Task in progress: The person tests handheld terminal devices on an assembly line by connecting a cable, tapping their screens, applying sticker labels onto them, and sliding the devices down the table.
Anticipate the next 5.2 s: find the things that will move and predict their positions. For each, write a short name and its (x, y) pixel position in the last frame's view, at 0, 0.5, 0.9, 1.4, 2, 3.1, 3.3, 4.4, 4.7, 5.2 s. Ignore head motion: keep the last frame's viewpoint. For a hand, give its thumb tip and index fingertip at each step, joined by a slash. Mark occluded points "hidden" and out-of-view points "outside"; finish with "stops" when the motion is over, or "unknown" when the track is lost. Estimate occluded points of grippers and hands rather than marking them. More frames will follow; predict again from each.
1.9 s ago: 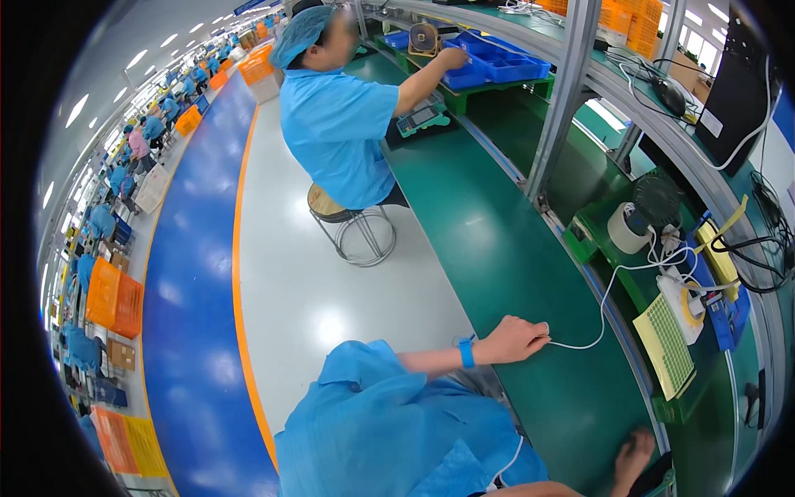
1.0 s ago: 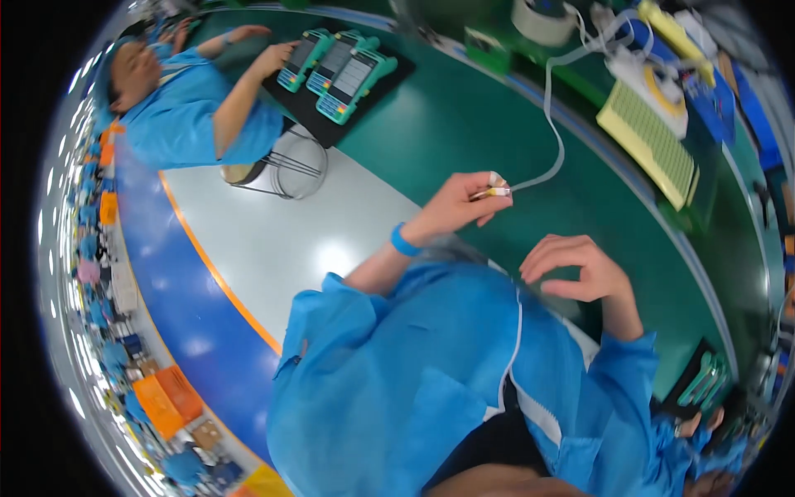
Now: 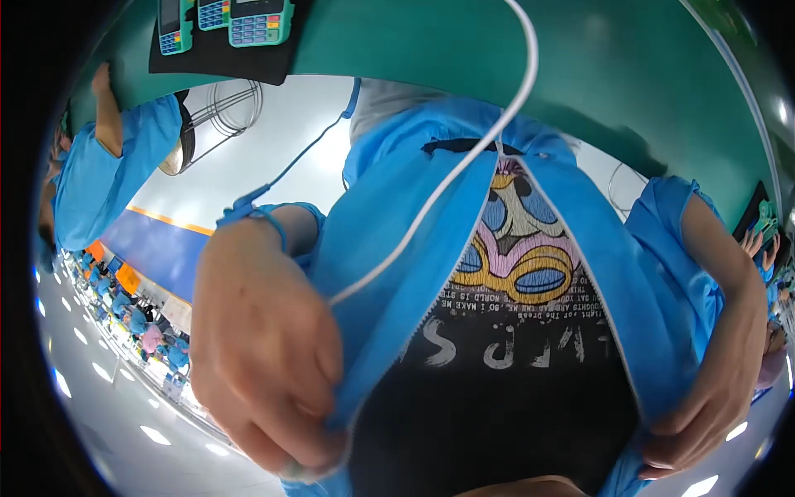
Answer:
white charging cable: (522, 93) (415, 17) (411, 22) (387, 24) outside outside outside hidden hidden hidden
green handheld payment terminal: (260, 17) (260, 17) (260, 17) (260, 17) (260, 17) outside outside outside stops
green handheld payment terminal: (214, 11) (214, 11) (214, 11) (214, 11) (214, 11) outside outside outside stops
green handheld payment terminal: (174, 22) (174, 22) (174, 22) (174, 22) (174, 22) outside outside outside stops
black mat: (224, 41) (224, 41) (224, 41) (224, 41) (224, 41) outside outside outside stops
left hand: (275, 450)/(294, 442) (342, 241)/(377, 224) (275, 205)/(297, 175) (252, 205)/(277, 178) (388, 109)/(395, 102) outside outside outside outside outside
right hand: (694, 435)/(669, 458) (591, 212)/(573, 191) (653, 238)/(642, 213) (686, 257)/(660, 207) (547, 120)/(535, 114) outside outside (488, 54)/outside (490, 54)/outside (493, 50)/outside

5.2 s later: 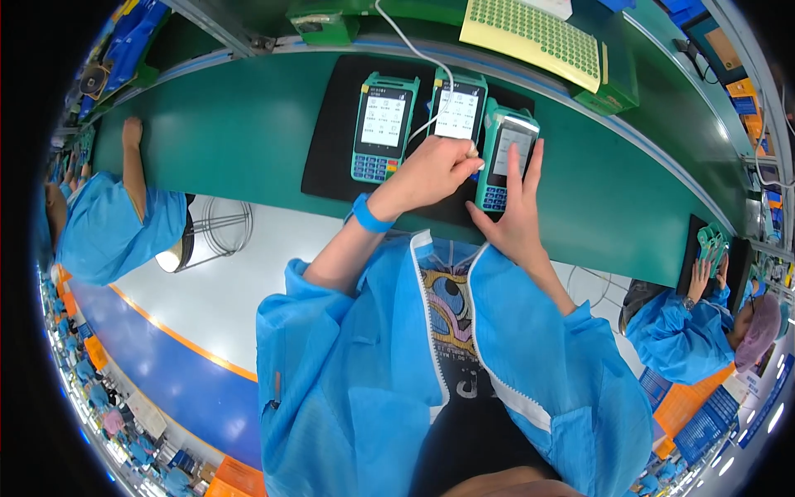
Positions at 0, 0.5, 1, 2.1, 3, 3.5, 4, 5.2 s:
white charging cable: (429, 58) (405, 48) (393, 49) (389, 55) (354, 71) (355, 74) (353, 68) (339, 57)
green handheld payment terminal: (456, 117) (456, 117) (456, 117) (456, 117) (453, 129) (451, 136) (449, 135) (457, 137)
left hand: (478, 163)/(467, 165) (475, 165)/(461, 167) (495, 164)/(480, 164) (485, 165)/(477, 166) (409, 144)/(407, 147) (421, 148)/(413, 156) (417, 151)/(407, 160) (438, 148)/(424, 151)
right hand: (473, 204)/(516, 143) (543, 69)/(548, 52) (539, 67)/(544, 62) (493, 176)/(517, 123) (431, 179)/(462, 122) (429, 190)/(459, 133) (424, 190)/(449, 133) (543, 58)/(549, 48)

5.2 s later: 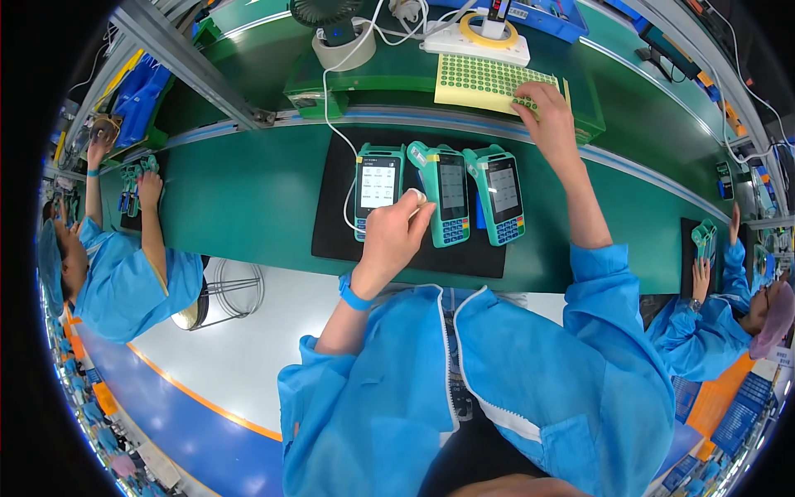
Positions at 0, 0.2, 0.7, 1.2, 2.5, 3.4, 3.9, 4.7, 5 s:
white charging cable: (335, 130) (335, 136) (338, 147) (347, 140) (327, 165) (331, 148) (331, 149) (345, 145) (355, 129)
green handheld payment terminal: (378, 190) (378, 190) (378, 190) (378, 190) (388, 193) (390, 196) (391, 196) (394, 192) (376, 204)
left hand: (432, 206)/(420, 210) (438, 207)/(425, 209) (459, 199)/(446, 201) (428, 210)/(419, 215) (365, 201)/(367, 208) (363, 204)/(364, 210) (366, 206)/(366, 209) (403, 199)/(389, 204) (353, 219)/(348, 223)
right hand: (517, 105)/(521, 94) (515, 106)/(518, 99) (440, 153)/(441, 148) (435, 189)/(436, 152) (379, 235)/(387, 177) (512, 129)/(515, 111) (516, 112)/(521, 107) (385, 153)/(389, 139) (407, 200)/(400, 177)

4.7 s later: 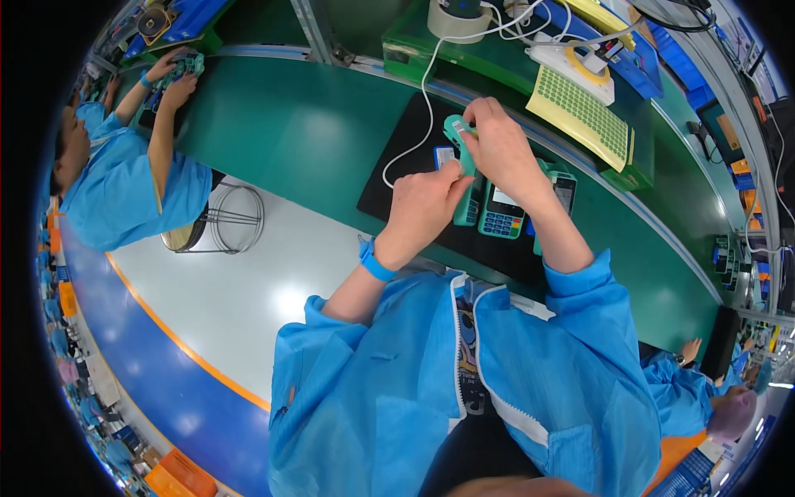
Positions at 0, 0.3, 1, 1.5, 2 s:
white charging cable: (430, 109) (437, 99) (461, 90) (552, 146) (534, 143)
green handheld payment terminal: (562, 203) (562, 203) (556, 212) (640, 265) (651, 271)
green handheld payment terminal: (504, 205) (504, 205) (514, 198) (616, 253) (630, 261)
green handheld payment terminal: (466, 171) (436, 178) (442, 186) (571, 248) (590, 248)
black mat: (460, 193) (460, 193) (495, 197) (597, 251) (609, 259)
left hand: (469, 181)/(452, 181) (406, 184)/(399, 187) (412, 198)/(409, 191) (540, 261)/(536, 251) (561, 262)/(556, 253)
right hand: (464, 132)/(472, 120) (473, 183)/(478, 159) (526, 245)/(569, 212) (569, 273)/(604, 249) (558, 268)/(578, 241)

